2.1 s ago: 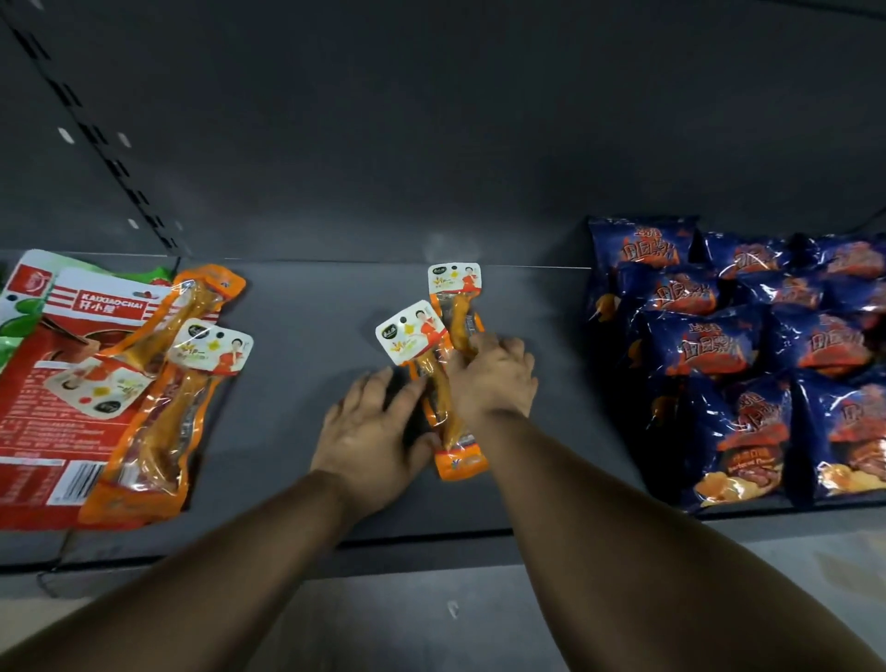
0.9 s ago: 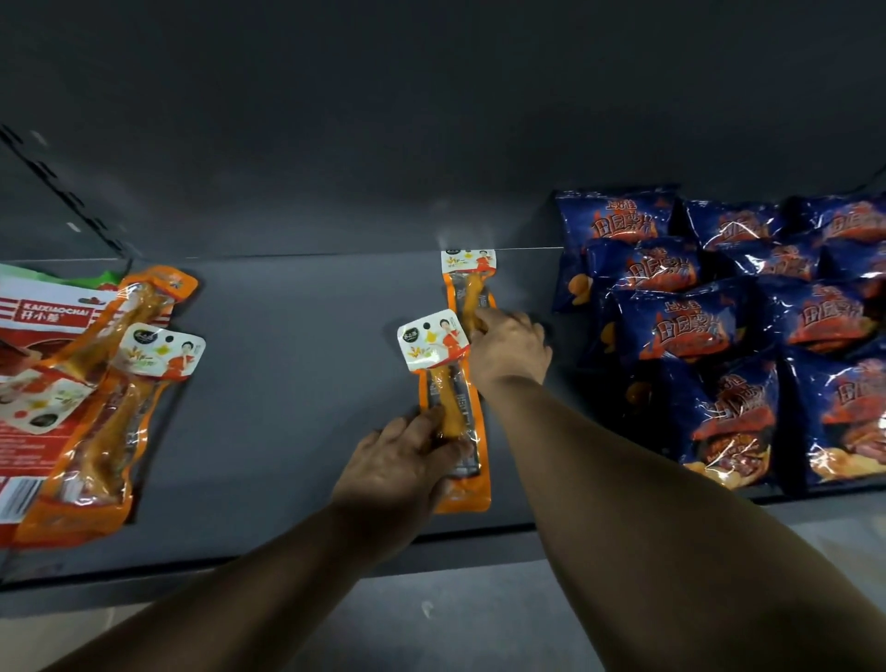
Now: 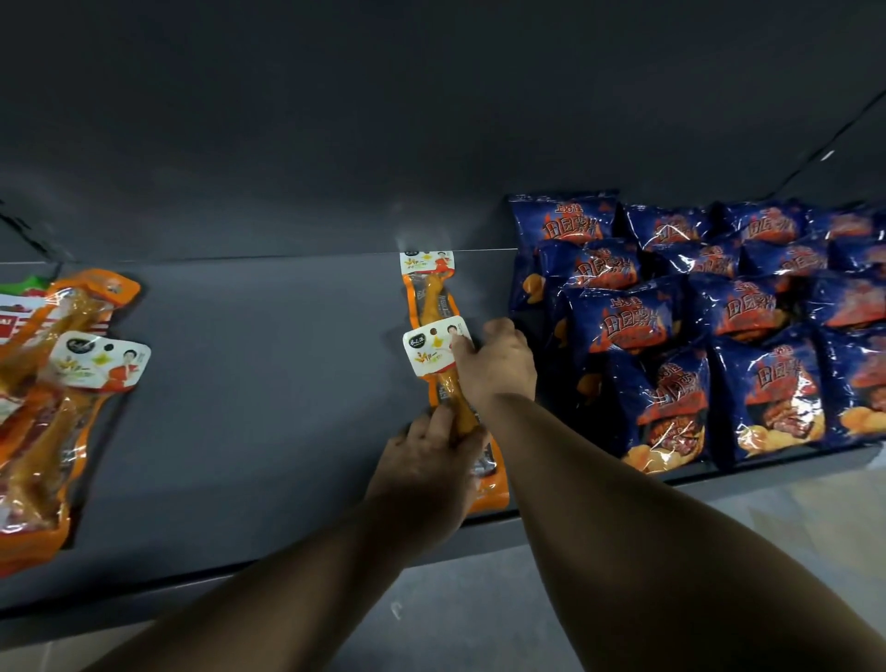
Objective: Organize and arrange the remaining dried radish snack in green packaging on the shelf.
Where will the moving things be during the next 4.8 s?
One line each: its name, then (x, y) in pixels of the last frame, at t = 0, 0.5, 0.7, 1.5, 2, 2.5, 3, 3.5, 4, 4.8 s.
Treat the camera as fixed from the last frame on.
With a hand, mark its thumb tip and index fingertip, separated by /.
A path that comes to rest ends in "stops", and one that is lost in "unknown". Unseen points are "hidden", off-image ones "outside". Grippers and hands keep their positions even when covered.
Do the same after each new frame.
orange chicken foot snack pack: (455, 405) (454, 408) (453, 408) (455, 382) stops
orange chicken foot snack pack: (44, 341) (44, 341) (44, 341) (44, 341) (53, 351) (31, 353) outside (70, 257) (152, 365) (331, 315)
orange chicken foot snack pack: (53, 446) (53, 446) (53, 446) (62, 420) (74, 452) (35, 465) (33, 467) (33, 467) (46, 460) (64, 450)
left hand: (460, 508)/(467, 450) (453, 526)/(455, 454) (467, 466)/(465, 397) (76, 420)/(36, 375) outside outside outside outside (136, 340)/(133, 361) (212, 413)/(209, 371)
right hand: (458, 329)/(482, 328) (453, 339)/(481, 329) (454, 330)/(484, 320) (171, 374)/(210, 392) (129, 374)/(172, 383) (65, 370)/(97, 328) outside (27, 286)/(44, 309) (138, 401)/(161, 383) (321, 324)/(353, 331)

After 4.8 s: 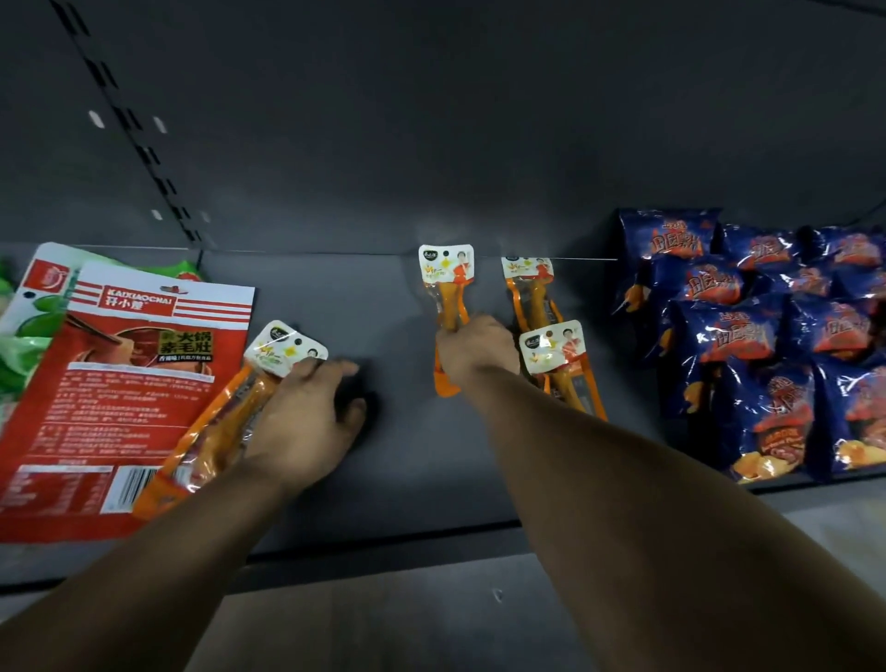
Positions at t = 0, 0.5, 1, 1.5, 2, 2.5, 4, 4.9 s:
orange chicken foot snack pack: (451, 313) (451, 306) (458, 298) (491, 288) (479, 291) stops
orange chicken foot snack pack: (228, 423) (226, 421) (246, 414) (251, 416) (248, 419) (258, 422) (519, 426) (493, 418)
left hand: (360, 398)/(350, 359) (352, 385)/(345, 352) (311, 367)/(302, 354) (272, 379)/(256, 364) (265, 396)/(240, 367) (263, 393)/(260, 362) (506, 422)/(492, 374) (314, 382)/(300, 357)
right hand: (446, 321)/(468, 329) (449, 336)/(453, 308) (459, 336)/(465, 300) (479, 321)/(498, 277) (470, 333)/(468, 300) (472, 333)/(469, 294) (525, 388)/(531, 393) (388, 370)/(403, 382)

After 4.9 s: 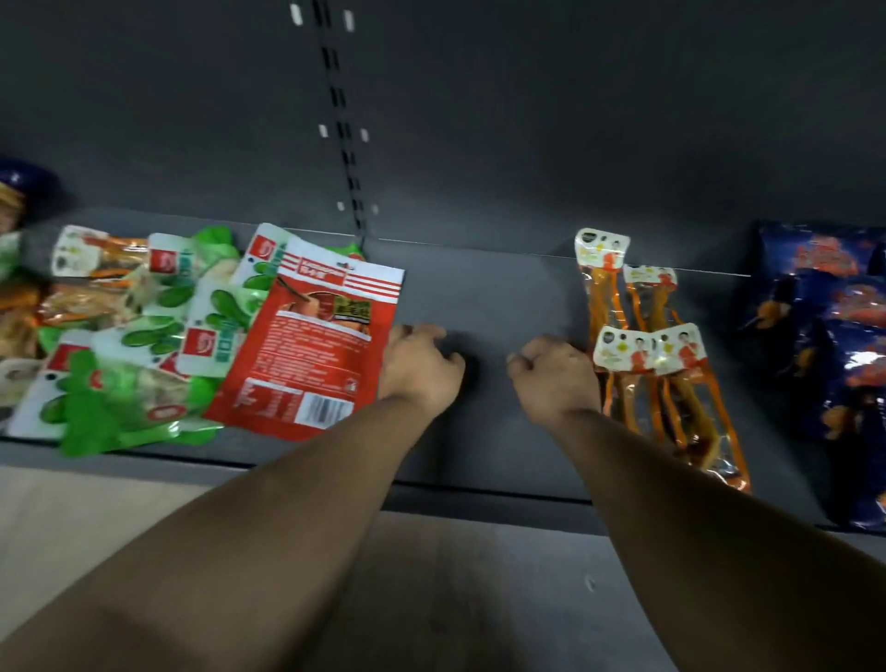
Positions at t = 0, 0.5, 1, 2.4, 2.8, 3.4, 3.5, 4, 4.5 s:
red konjac snack pouch: (313, 342) (320, 345) (325, 338) (394, 341) (389, 339) (369, 344) (369, 341) (378, 341) (403, 342)
left hand: (451, 349)/(439, 328) (299, 361)/(243, 328) (279, 332)/(281, 341) (290, 286)/(295, 310) (307, 280)/(323, 307) (339, 321)/(337, 311) (338, 320)/(335, 309) (349, 325)/(347, 313) (365, 354)/(367, 336)
right hand: (514, 347)/(523, 361) (393, 358)/(402, 372) (341, 339)/(362, 360) (418, 334)/(410, 336) (415, 331)/(408, 333) (408, 315)/(389, 331) (415, 307)/(396, 323) (418, 339)/(408, 331) (446, 342)/(435, 333)

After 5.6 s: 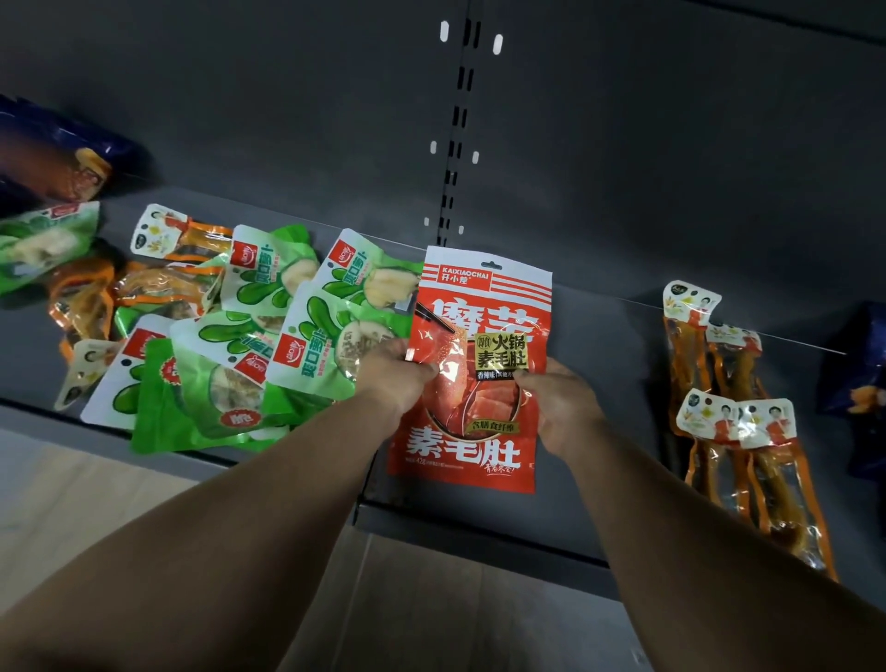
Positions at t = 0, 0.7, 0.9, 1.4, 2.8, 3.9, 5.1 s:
red konjac snack pouch: (475, 370) (254, 292) (195, 300) (65, 317) (64, 309) stops
green dried radish snack pouch: (336, 348) (336, 348) (336, 348) (336, 348) (307, 349) (431, 358) (313, 327)
left hand: (436, 366)/(427, 347) (199, 298)/(199, 269) unknown
right hand: (511, 369)/(504, 364) (385, 331)/(382, 315) (352, 341)/(348, 326) (341, 361)/(333, 352) (396, 365)/(401, 357) (414, 357)/(422, 350) (347, 322)/(359, 326)

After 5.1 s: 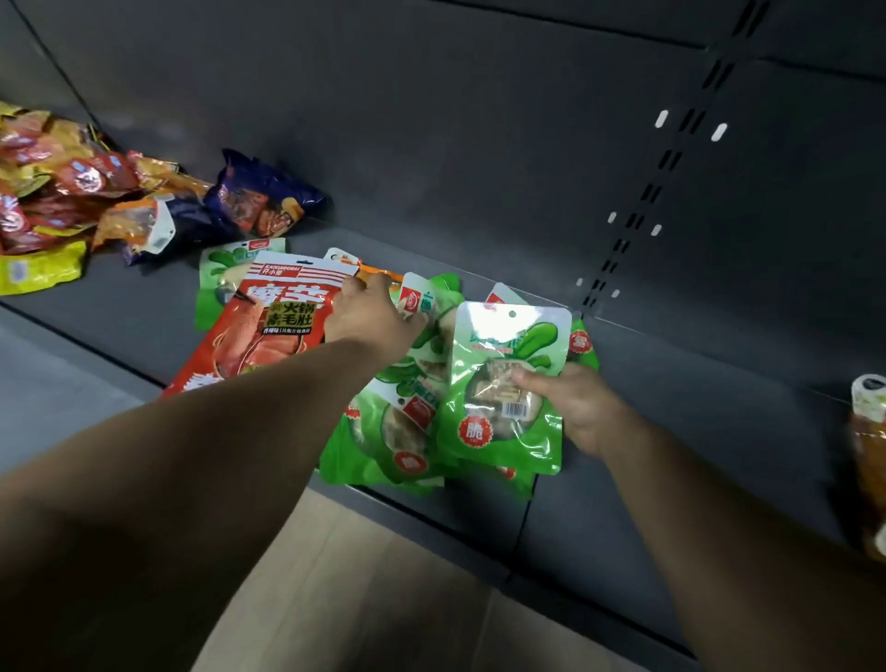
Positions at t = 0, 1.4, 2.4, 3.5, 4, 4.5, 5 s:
green dried radish snack pouch: (504, 388) (484, 396) stops
orange chicken foot snack pack: (368, 273) (423, 243) (647, 406) (774, 440) (793, 431) stops
orange chicken foot snack pack: (364, 303) (364, 303) (364, 303) (364, 303) (364, 303) (364, 303) (387, 281)
left hand: (420, 305)/(384, 277) (401, 180)/(419, 197) (664, 374)/(679, 361) (697, 480)/(679, 430) (650, 442)/(635, 396) (415, 287)/(421, 296) (354, 297)/(382, 254)
right hand: (508, 376)/(520, 382) (463, 329)/(518, 287) (651, 419)/(660, 413) (797, 445)/(816, 422) (795, 456)/(802, 426) (655, 390)/(657, 372) (599, 393)/(610, 369)

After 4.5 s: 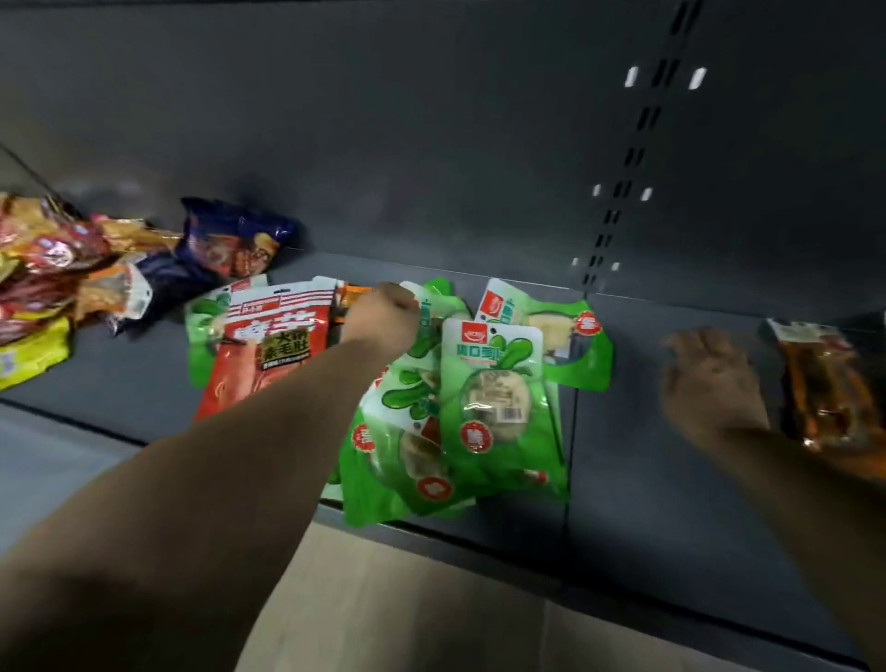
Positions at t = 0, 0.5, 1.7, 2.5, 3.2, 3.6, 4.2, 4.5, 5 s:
orange chicken foot snack pack: (353, 298) (381, 302) (446, 281) (657, 389) (837, 505) (860, 515) (850, 520) stops
left hand: (404, 305)/(412, 312) (345, 324)/(365, 273) (417, 321)/(406, 263) (608, 364)/(612, 270) (874, 508)/(851, 449) outside/(859, 453) (864, 502)/(813, 426) outside/(862, 437) (873, 501)/(814, 426)
right hand: (675, 363)/(673, 343) (617, 378)/(624, 350) (523, 272)/(555, 270) (641, 389)/(643, 392) (847, 476)/(846, 468) (878, 491)/outside (865, 501)/outside (868, 507)/outside (860, 502)/outside

